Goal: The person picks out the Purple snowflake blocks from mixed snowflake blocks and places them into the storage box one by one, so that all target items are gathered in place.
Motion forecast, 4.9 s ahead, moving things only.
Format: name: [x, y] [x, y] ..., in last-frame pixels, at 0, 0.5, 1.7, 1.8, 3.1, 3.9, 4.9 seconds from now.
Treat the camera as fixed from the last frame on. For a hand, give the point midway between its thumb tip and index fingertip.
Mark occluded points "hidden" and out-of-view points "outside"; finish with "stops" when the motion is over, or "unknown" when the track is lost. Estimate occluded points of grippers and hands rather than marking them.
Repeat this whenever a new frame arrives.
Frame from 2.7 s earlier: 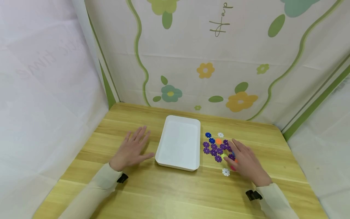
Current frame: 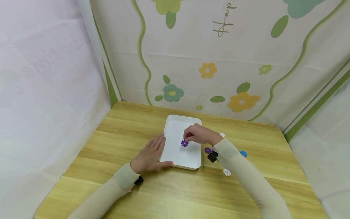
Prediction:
purple snowflake block: [185, 143] [171, 151] [170, 155] stops
purple snowflake block: [208, 150] [208, 150] [208, 150] [208, 150] [208, 150] [209, 149] [195, 135]
right hand: [185, 142] [172, 149] [199, 137] [202, 137] [207, 152] [209, 149] [196, 135]

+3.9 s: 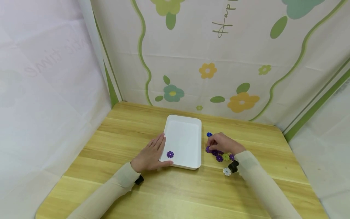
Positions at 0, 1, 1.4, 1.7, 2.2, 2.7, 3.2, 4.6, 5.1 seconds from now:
purple snowflake block: [208, 149] [195, 135] [182, 137] [176, 139] [173, 144] [173, 146] stops
right hand: [209, 149] [196, 135] [183, 136] [177, 138] [173, 143] [173, 144] [183, 139] [216, 148] [214, 148]

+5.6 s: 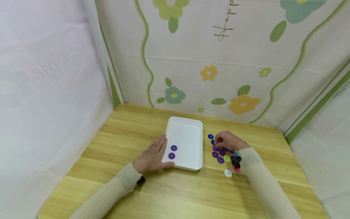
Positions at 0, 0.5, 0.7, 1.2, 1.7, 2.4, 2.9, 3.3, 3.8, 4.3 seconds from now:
purple snowflake block: [215, 148] [214, 140] [210, 136] [193, 132] [179, 135] [176, 140] stops
right hand: [217, 147] [216, 138] [212, 134] [194, 131] [180, 134] [177, 139] [185, 134] [203, 136] [215, 150] [214, 157]

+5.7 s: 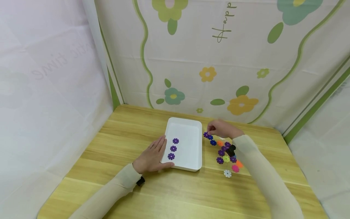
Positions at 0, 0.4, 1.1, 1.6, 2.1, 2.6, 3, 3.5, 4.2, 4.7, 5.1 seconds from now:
purple snowflake block: [206, 134] [194, 130] [178, 133] stops
purple snowflake block: [220, 161] [220, 161] [220, 161] [220, 161] [220, 161] [220, 161] [220, 161] [220, 159] [214, 142] [200, 131] [187, 127]
right hand: [209, 135] [196, 130] [179, 132] [179, 133] [192, 132] [213, 148] [221, 162] [219, 163] [215, 142] [200, 132] [188, 126]

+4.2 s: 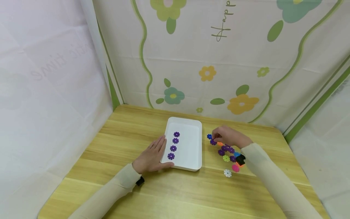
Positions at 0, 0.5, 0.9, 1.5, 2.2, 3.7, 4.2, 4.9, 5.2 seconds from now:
purple snowflake block: [213, 142] [199, 131] [187, 126] [179, 127] stops
purple snowflake block: [228, 144] [228, 144] [228, 144] [228, 144] hidden [228, 143] [228, 144] [218, 139] [205, 141]
right hand: [215, 142] [200, 131] [187, 126] [180, 127] [189, 125] [228, 145] [228, 145] [219, 139] [207, 141]

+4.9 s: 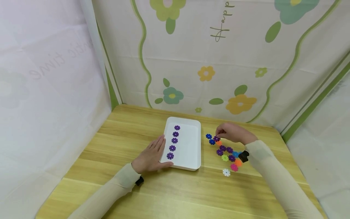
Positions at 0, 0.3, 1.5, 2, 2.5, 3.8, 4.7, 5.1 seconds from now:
purple snowflake block: [217, 139] [205, 141] [189, 159] stops
purple snowflake block: [230, 150] [230, 150] [230, 150] [230, 150] [230, 150] [230, 150] [209, 137] [193, 142]
right hand: [218, 138] [206, 140] [188, 158] [198, 149] [224, 146] [232, 150] [210, 137] [193, 141]

